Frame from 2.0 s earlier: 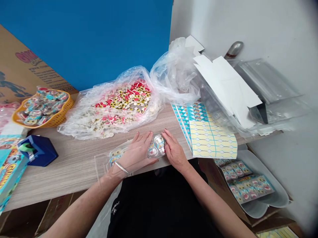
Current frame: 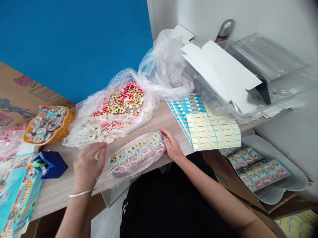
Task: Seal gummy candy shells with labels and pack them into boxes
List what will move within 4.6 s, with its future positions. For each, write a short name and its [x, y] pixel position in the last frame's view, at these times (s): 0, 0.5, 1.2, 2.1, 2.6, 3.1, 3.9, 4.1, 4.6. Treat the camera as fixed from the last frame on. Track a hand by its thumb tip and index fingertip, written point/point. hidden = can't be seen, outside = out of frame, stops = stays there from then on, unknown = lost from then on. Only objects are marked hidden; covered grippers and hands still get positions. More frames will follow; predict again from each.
left hand: [104, 147]/[105, 144] [154, 166]/[158, 151] [154, 165]/[156, 147] [166, 155]/[154, 131] [159, 149]/[156, 132] [158, 150]/[153, 133] [159, 152]/[153, 132] [159, 151]/[154, 132] [160, 151]/[155, 135]

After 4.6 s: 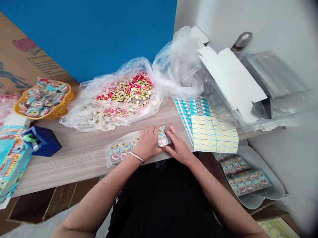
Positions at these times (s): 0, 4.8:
right hand: [164, 147]/[164, 130] [38, 155]/[40, 158]

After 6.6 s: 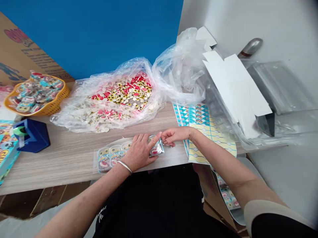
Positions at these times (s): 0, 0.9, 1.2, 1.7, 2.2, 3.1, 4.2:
clear-wrapped pack of gummy candies: [130, 153] [130, 152] [130, 152] [128, 152] [128, 154] [150, 137] [157, 136]
left hand: [155, 155]/[160, 134] [155, 154]/[163, 139] [155, 154]/[162, 139] [154, 155]/[162, 138] [155, 156]/[154, 133] [152, 151]/[147, 129] [159, 148]/[152, 128]
right hand: [164, 145]/[168, 144] [161, 144]/[164, 143] [163, 145]/[163, 143] [162, 143]/[163, 145] [159, 156]/[152, 132] [177, 133]/[166, 116] [172, 137]/[174, 140]

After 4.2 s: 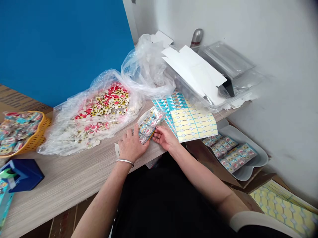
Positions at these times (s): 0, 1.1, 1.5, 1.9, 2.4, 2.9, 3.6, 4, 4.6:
left hand: [148, 140]/[137, 125] [144, 145]/[136, 125] [148, 147]/[136, 125] [147, 147]/[136, 125] [145, 146]/[137, 126] stops
right hand: [156, 126]/[159, 128] [149, 136]/[152, 139] [149, 137]/[150, 137] [148, 141]/[145, 140] [153, 138]/[151, 136] [160, 128]/[161, 125] [160, 120]/[163, 121] [161, 119]/[163, 121] [154, 129]/[157, 131]

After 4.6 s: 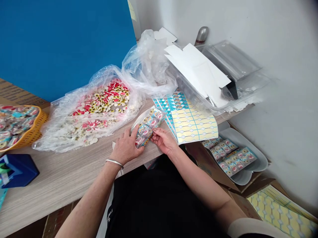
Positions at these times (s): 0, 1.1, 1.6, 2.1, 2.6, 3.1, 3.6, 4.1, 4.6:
left hand: [143, 145]/[138, 125] [137, 153]/[140, 130] [139, 155]/[140, 130] [137, 158]/[141, 134] [141, 162]/[141, 134] [142, 142]/[140, 133] [149, 135]/[140, 120] stops
right hand: [154, 129]/[156, 131] [145, 139]/[148, 142] [136, 151]/[138, 153] [135, 152]/[139, 154] [136, 152]/[140, 154] [136, 151]/[140, 152] [134, 150]/[139, 151] [135, 150]/[139, 151] [159, 134]/[157, 129]

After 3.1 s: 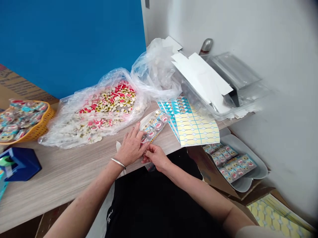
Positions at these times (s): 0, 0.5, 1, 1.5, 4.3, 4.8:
blue tape dispenser: [20, 164] [20, 164] [20, 164] [20, 164] [30, 163] [42, 158]
strip of clear tape: hidden hidden hidden hidden [9, 174] [34, 171]
left hand: [147, 143]/[145, 134] [154, 136]/[146, 121] stops
right hand: [141, 151]/[145, 152] [139, 150]/[143, 151] [140, 149]/[144, 151] [164, 135]/[161, 131] [18, 172]/[27, 169] [37, 171]/[39, 169]

